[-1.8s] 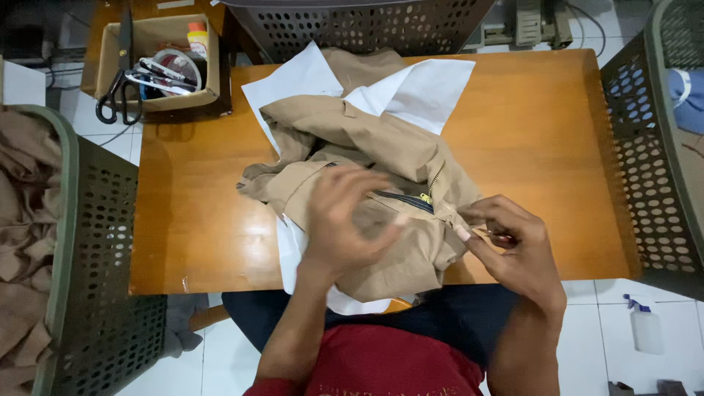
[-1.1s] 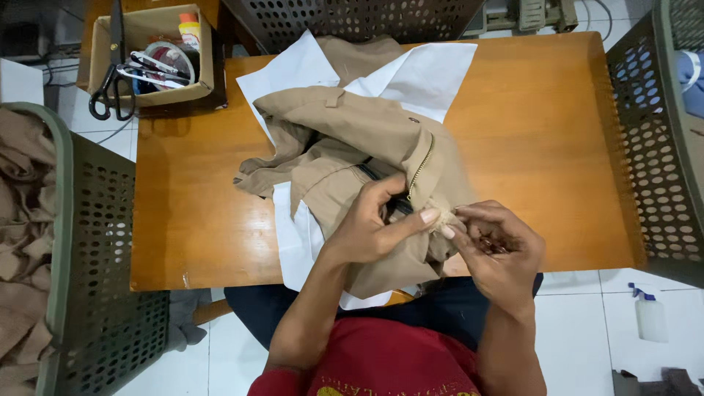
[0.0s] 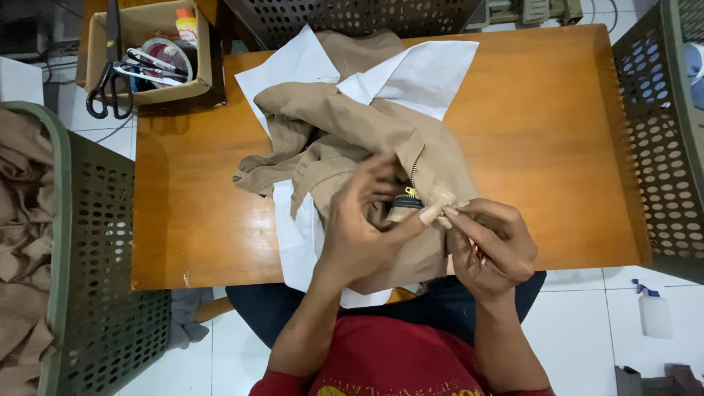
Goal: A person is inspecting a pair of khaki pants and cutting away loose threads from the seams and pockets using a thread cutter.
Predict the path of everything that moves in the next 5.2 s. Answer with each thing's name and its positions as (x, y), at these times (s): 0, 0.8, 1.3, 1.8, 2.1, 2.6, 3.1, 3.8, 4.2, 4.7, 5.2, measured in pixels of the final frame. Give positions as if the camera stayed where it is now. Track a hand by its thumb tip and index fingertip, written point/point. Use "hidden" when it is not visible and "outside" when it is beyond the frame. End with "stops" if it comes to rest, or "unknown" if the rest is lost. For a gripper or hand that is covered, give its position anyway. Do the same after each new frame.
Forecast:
red thread cutter: (476, 249) (470, 222) (473, 234) (463, 242) (463, 241) (464, 241) (471, 238) (464, 218) (468, 208) (459, 222) (457, 224)
left hand: (432, 219)/(393, 155) (419, 219)/(425, 210) (431, 224)/(433, 217) (424, 225)/(439, 220) (436, 224)/(445, 222) (426, 228)/(446, 220) (429, 226)/(442, 219) (426, 222)/(427, 214) (428, 238)/(432, 226) (428, 231)/(424, 216) (428, 231)/(426, 216)
right hand: (451, 210)/(449, 212) (491, 228)/(458, 190) (460, 225)/(459, 206) (460, 239)/(464, 226) (464, 241)/(468, 226) (467, 240)/(469, 227) (469, 236)/(473, 225) (447, 216)/(444, 205) (456, 207)/(450, 195) (453, 222)/(442, 209) (449, 223)/(442, 208)

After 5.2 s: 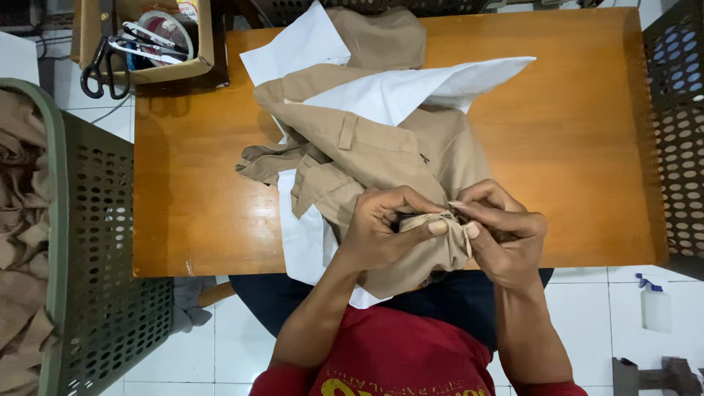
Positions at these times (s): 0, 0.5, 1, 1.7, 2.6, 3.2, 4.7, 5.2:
left hand: (446, 228)/(444, 212) (443, 220)/(437, 210) (444, 223)/(439, 212) (447, 212)/(440, 207) (448, 221)/(444, 214) stops

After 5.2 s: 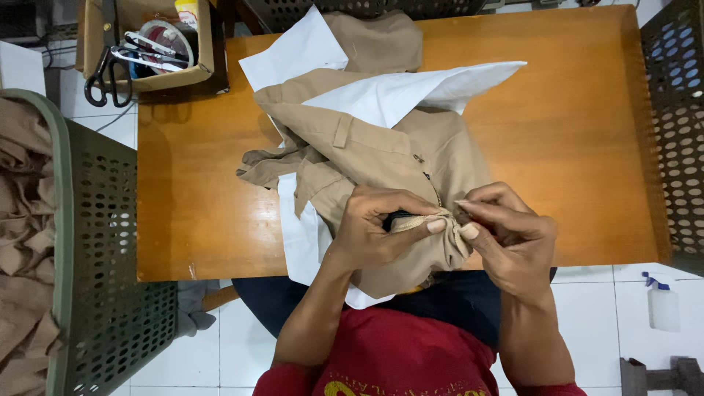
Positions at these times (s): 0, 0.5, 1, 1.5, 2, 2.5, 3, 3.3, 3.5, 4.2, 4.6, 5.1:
red thread cutter: (480, 222) (488, 236) (484, 233) (488, 231) (488, 231) (486, 231) (503, 233) (493, 235) (495, 246) (510, 246) (482, 258) (497, 241)
left hand: (442, 225)/(440, 213) (440, 237)/(440, 223) (439, 242)/(442, 229) (443, 242)/(447, 227) (441, 242)/(445, 229) (439, 242)/(444, 229) (431, 244)/(440, 227) (424, 238)/(429, 233) (423, 239)/(426, 234) (430, 247)/(420, 242) (429, 222)/(401, 229) (442, 243)/(436, 225)
right hand: (459, 223)/(461, 205) (482, 238)/(479, 220) (470, 242)/(466, 224) (469, 239)/(466, 223) (477, 238)/(466, 224) (473, 239)/(466, 225) (495, 235)/(489, 213) (459, 250)/(467, 212) (471, 247)/(477, 213) (450, 247)/(462, 231) (435, 239)/(440, 234) (453, 233)/(460, 222)

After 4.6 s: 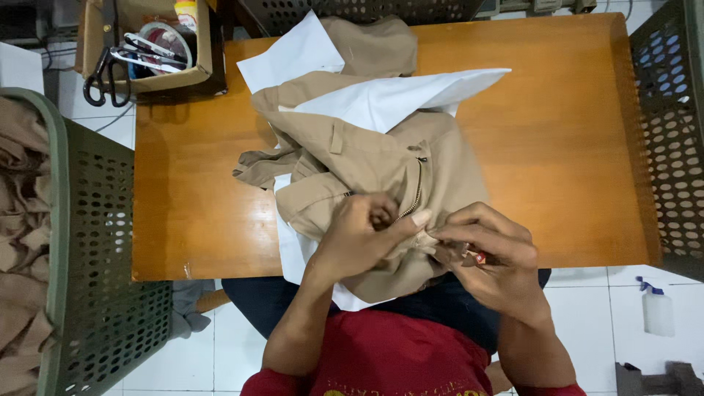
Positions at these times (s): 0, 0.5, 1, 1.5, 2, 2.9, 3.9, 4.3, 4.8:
red thread cutter: (473, 256) (488, 240) (474, 228) (480, 225) (480, 224) (485, 231) (487, 241) (499, 237) (451, 231)
left hand: (422, 221)/(395, 229) (434, 242)/(428, 223) (432, 233)/(407, 224) (439, 235)/(427, 231) (438, 232)/(416, 218) (427, 221)/(409, 197) (355, 170)/(343, 192) (338, 152)/(338, 143) (349, 169)/(343, 159)
right hand: (428, 238)/(432, 233) (445, 233)/(451, 221) (474, 231)/(465, 212) (466, 228)/(458, 214) (465, 225)/(458, 215) (466, 238)/(475, 204) (454, 233)/(455, 227) (458, 239)/(469, 242) (409, 212)/(423, 185)

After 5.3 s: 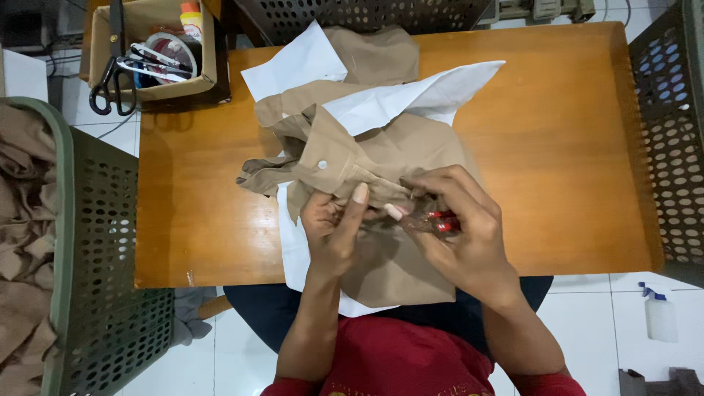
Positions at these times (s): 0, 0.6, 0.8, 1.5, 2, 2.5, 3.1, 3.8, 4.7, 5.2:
red thread cutter: (433, 222) (412, 262) (425, 264) (484, 267) (499, 292) (492, 292) (502, 303) (511, 233) (501, 225) (523, 226)
left hand: (362, 192)/(363, 181) (392, 178)/(373, 167) (387, 196)/(375, 185) (321, 160)/(322, 171) (306, 162)/(299, 163) (420, 221)/(399, 193) (419, 242)/(391, 182) (392, 234)/(368, 187) (400, 209)/(383, 169) (431, 222)/(419, 211)
right hand: (396, 215)/(409, 182) (400, 212)/(396, 217) (411, 211)/(408, 218) (438, 257)/(455, 234) (471, 221)/(484, 230) (474, 220)/(465, 236) (471, 234)/(460, 252) (479, 204)/(472, 199) (459, 219)/(453, 220) (463, 210)/(453, 213)

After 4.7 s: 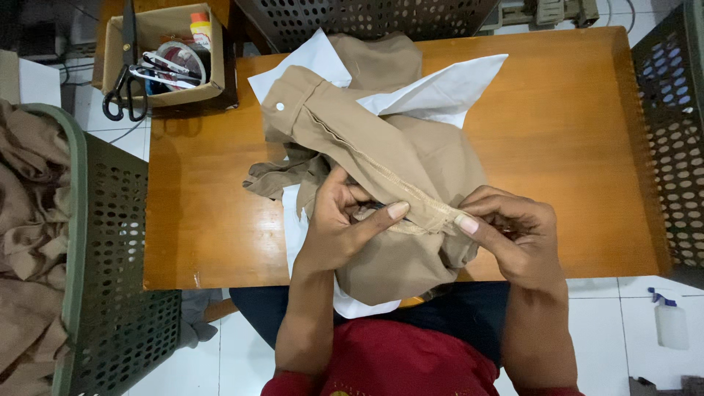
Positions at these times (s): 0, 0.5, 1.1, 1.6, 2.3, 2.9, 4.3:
red thread cutter: (503, 225) (525, 226) (524, 215) (511, 233) (493, 213) (470, 212) (461, 219)
left hand: (403, 209)/(385, 171) (433, 222)/(422, 212) (434, 225)/(439, 208) (422, 227)/(433, 214) (425, 229)/(431, 228) (424, 222)/(432, 231) (429, 224)/(436, 228)
right hand: (461, 220)/(455, 220) (465, 211)/(455, 214) (466, 215)/(456, 219) (457, 217)/(447, 216) (484, 217)/(473, 195) (456, 226)/(445, 215) (452, 220)/(443, 217)

